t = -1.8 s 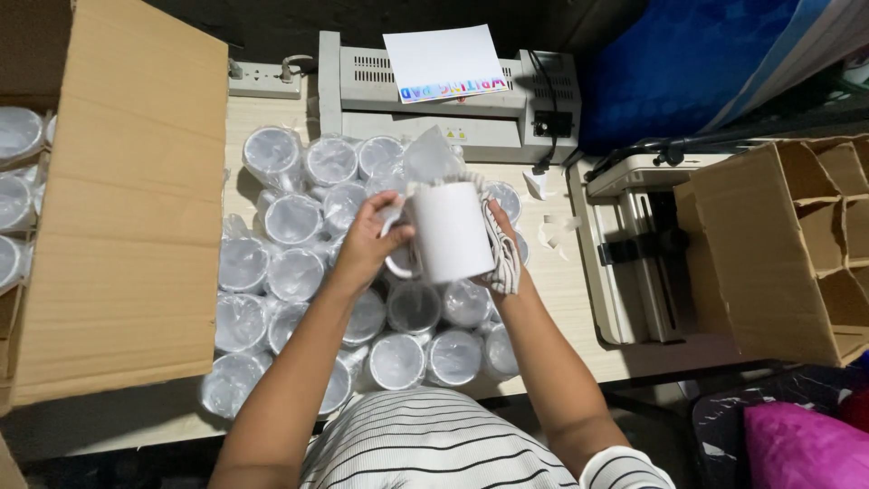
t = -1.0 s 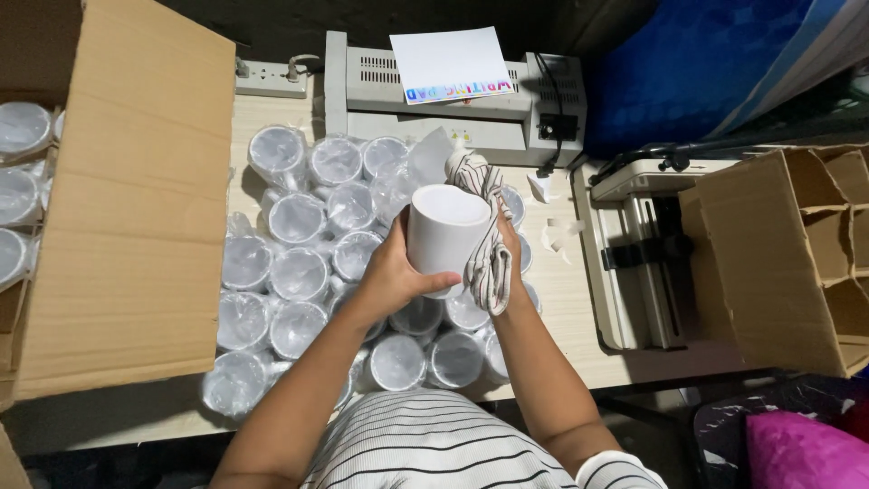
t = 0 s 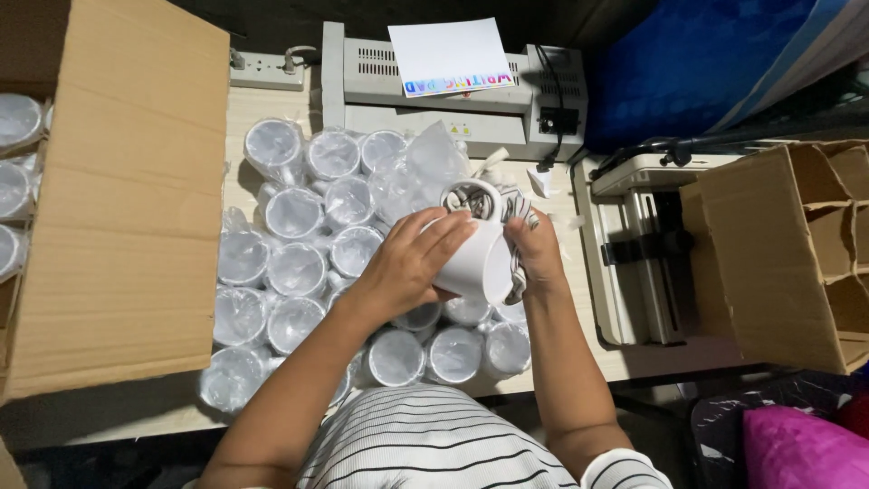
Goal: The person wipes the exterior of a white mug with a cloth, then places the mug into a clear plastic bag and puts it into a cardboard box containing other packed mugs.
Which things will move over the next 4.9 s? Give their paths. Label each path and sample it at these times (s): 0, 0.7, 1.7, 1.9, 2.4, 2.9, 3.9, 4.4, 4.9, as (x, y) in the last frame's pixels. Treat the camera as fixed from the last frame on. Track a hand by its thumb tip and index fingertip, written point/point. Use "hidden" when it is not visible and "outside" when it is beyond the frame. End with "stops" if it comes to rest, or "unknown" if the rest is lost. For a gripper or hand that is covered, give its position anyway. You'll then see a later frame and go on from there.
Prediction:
white mug: (474, 258) (451, 257) (416, 215) (410, 214) (412, 226) (416, 199) (444, 222) (447, 222) (438, 237)
striped cloth: (508, 217) (469, 212) (476, 229) (479, 218) (442, 198) (452, 215) (471, 241) (491, 212) (476, 268)
left hand: (446, 294)/(471, 222) (453, 299)/(435, 218) (424, 224)/(395, 187) (389, 207)/(408, 191) (380, 211)/(414, 202) (370, 177)/(420, 174) (397, 214)/(425, 212) (410, 204)/(404, 205) (393, 203)/(414, 212)
right hand: (511, 225)/(494, 216) (493, 214)/(464, 201) (485, 211)/(483, 195) (477, 221)/(476, 194) (446, 218)/(436, 186) (468, 206)/(447, 200) (488, 200)/(459, 186) (498, 208)/(486, 192) (477, 201)/(433, 200)

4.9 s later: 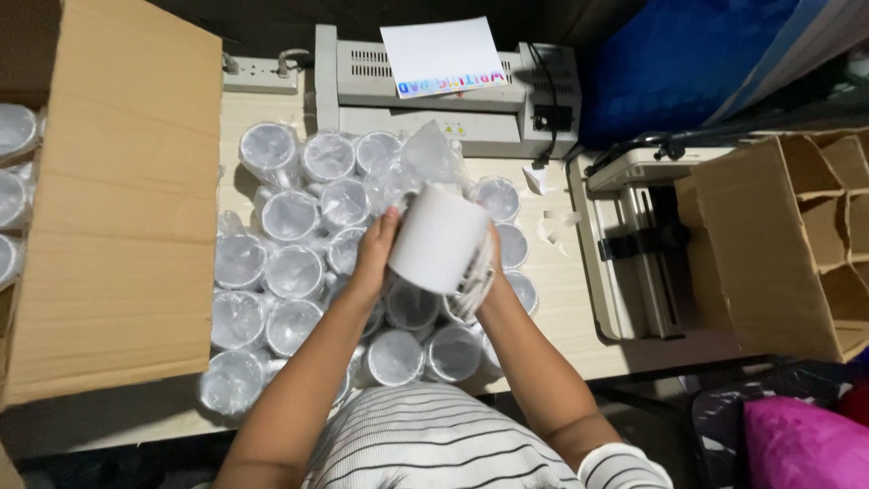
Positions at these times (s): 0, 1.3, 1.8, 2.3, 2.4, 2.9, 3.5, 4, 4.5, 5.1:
white mug: (439, 240) (404, 223) (478, 260) (515, 253) (521, 257) (446, 272) (433, 259) (453, 246) (434, 241) (454, 227)
striped cloth: (477, 272) (468, 242) (464, 288) stops
clear plastic bag: (417, 160) (417, 160) (417, 160) (415, 166) (413, 165) (413, 192) (395, 182) (429, 194) (416, 188) (446, 182)
left hand: (393, 207)/(414, 216) (413, 208)/(398, 213) (477, 228)/(482, 225) (455, 196)/(432, 188) (443, 205)/(424, 201) (395, 232)/(424, 205) (415, 256)/(455, 234) (409, 238)/(411, 230) (479, 268)/(479, 248) (411, 237)/(408, 224)
right hand: (477, 204)/(433, 204) (448, 273)/(476, 210) (496, 256)/(487, 220) (535, 240)/(532, 229) (535, 238)/(534, 230) (456, 247)/(459, 239) (460, 243)/(448, 233) (483, 231)/(483, 228) (461, 249)/(466, 249) (492, 232)/(493, 218)

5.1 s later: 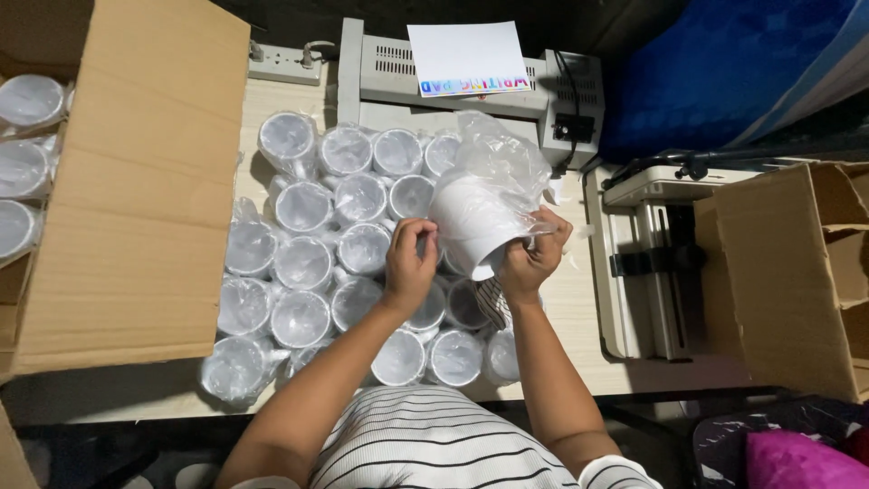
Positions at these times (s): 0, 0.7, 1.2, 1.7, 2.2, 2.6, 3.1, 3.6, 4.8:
white mug: (478, 228) (464, 221) (441, 210) (445, 210) (443, 207) (440, 209) (439, 215) (430, 213) (443, 212)
clear plastic bag: (489, 183) (459, 221) (439, 206) (449, 204) (458, 216) (456, 213) (447, 218) (428, 208) (443, 209)
left hand: (435, 236)/(432, 223) (455, 260)/(455, 251) (410, 223)/(410, 213) (451, 239)/(439, 204) (459, 234)/(442, 173) (457, 230)/(434, 178) (433, 233)/(409, 202) (415, 237)/(407, 247) (446, 231)/(439, 233)
right hand: (516, 236)/(519, 222) (486, 198)/(497, 194) (453, 189)/(463, 185) (465, 210)/(474, 198) (475, 231)/(476, 243) (488, 235)/(493, 251) (491, 247)/(492, 220) (446, 248)/(444, 176) (438, 261)/(447, 218)

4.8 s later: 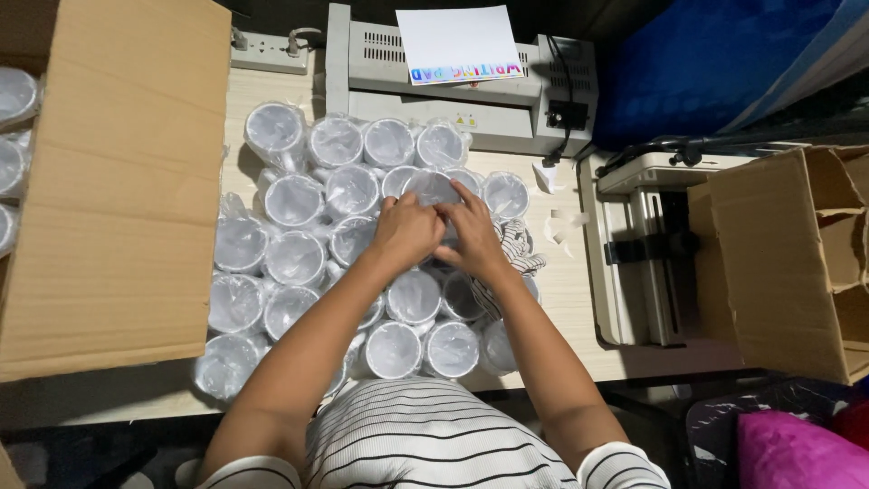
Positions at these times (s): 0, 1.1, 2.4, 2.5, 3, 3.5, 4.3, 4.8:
white mug: (432, 201) (429, 203) outside outside outside outside outside outside
clear plastic bag: (432, 198) (429, 201) outside outside outside outside outside outside
left hand: (436, 221)/(428, 222) (437, 213)/(420, 221) outside outside outside outside outside outside
right hand: (429, 251)/(436, 207) (443, 211)/(460, 175) outside outside outside outside outside outside

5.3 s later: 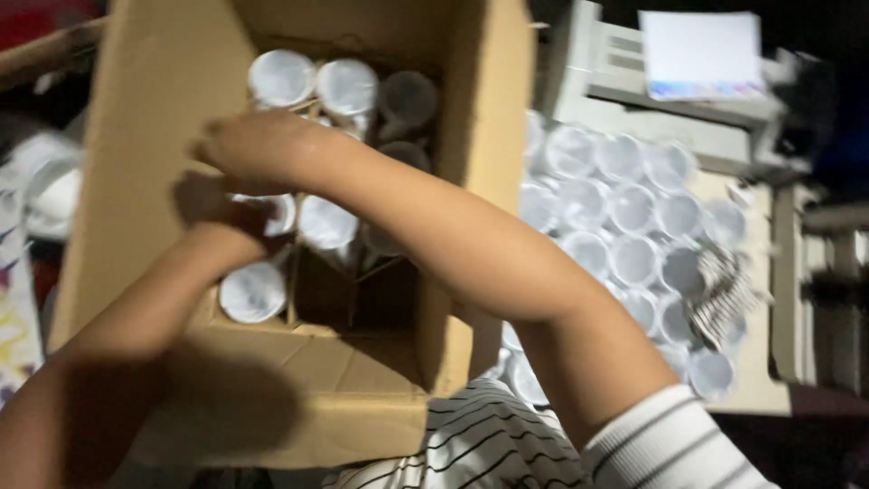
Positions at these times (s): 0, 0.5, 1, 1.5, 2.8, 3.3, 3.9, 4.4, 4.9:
striped cloth: (717, 296) (717, 296) (732, 279) (710, 284) (741, 324) (752, 335) (747, 345) stops
white mug: (722, 224) (722, 224) (722, 224) (722, 224) (710, 224) (762, 220) (732, 227) (678, 231) (675, 249)
clear plastic bag: (722, 224) (722, 224) (722, 224) (722, 224) (713, 224) (757, 218) (741, 229) (693, 237) (695, 253)
large open cardboard box: (310, 217) (350, 176) (383, 189) stops
left hand: (294, 240)/(274, 216) (504, 311)/(503, 253) (644, 383)/(644, 336) (698, 338)/(698, 307) (704, 311)/(701, 299) (710, 301)/(707, 291) (717, 250)/(646, 214) (653, 230)/(601, 215) (653, 239)/(625, 228)
right hand: (228, 185)/(205, 160) (497, 264)/(499, 233) (692, 286)/(738, 261) (701, 311)/(722, 280) (679, 241)/(689, 243) (726, 236)/(735, 243) (724, 272)/(733, 264) (707, 286)/(706, 279) (729, 272)/(727, 254)

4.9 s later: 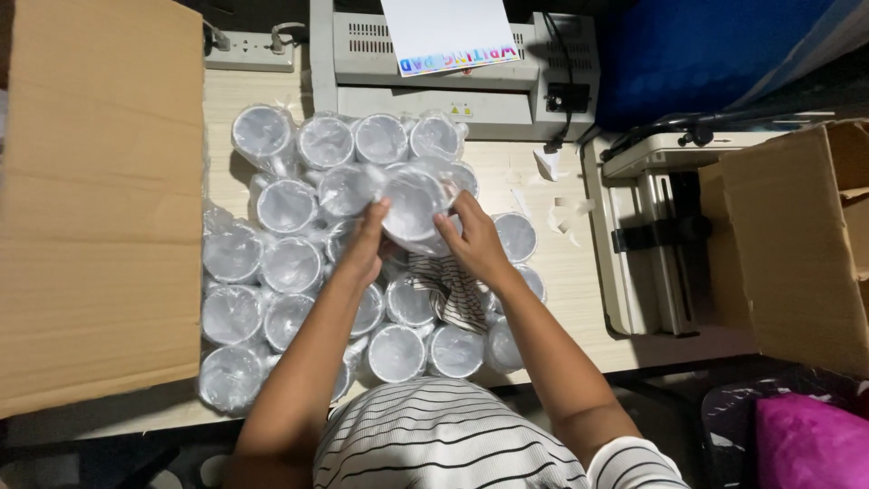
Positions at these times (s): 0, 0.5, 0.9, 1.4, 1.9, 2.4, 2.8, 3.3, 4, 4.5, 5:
striped cloth: (449, 288) (449, 288) (449, 288) (449, 288) (449, 288) (449, 288) (455, 274) (453, 219) (474, 264) hidden hidden
white mug: (411, 206) (426, 226) (439, 217) (456, 216) (446, 220) (430, 215) (418, 213) (435, 222) (460, 217) (448, 212) (450, 204)
clear plastic bag: (410, 206) (404, 215) (394, 208) (371, 186) (360, 177) stops
left hand: (382, 201)/(388, 197) (372, 193)/(374, 183) (351, 189)/(358, 191) (313, 189)/(311, 190) (354, 200)/(351, 188) (410, 229)/(403, 235) (401, 228)/(393, 242) (433, 242)/(415, 254) (457, 268)/(445, 263) (431, 199)/(411, 173) (407, 182)/(406, 150)
right hand: (437, 218)/(444, 200) (438, 212)/(436, 197) (460, 205)/(455, 203) (477, 192)/(464, 181) (455, 197)/(445, 178) (450, 193)/(452, 170) (469, 258)/(473, 253) (444, 265)/(446, 234) (504, 206)/(466, 204) (440, 259)/(439, 209) (415, 277)/(422, 202)

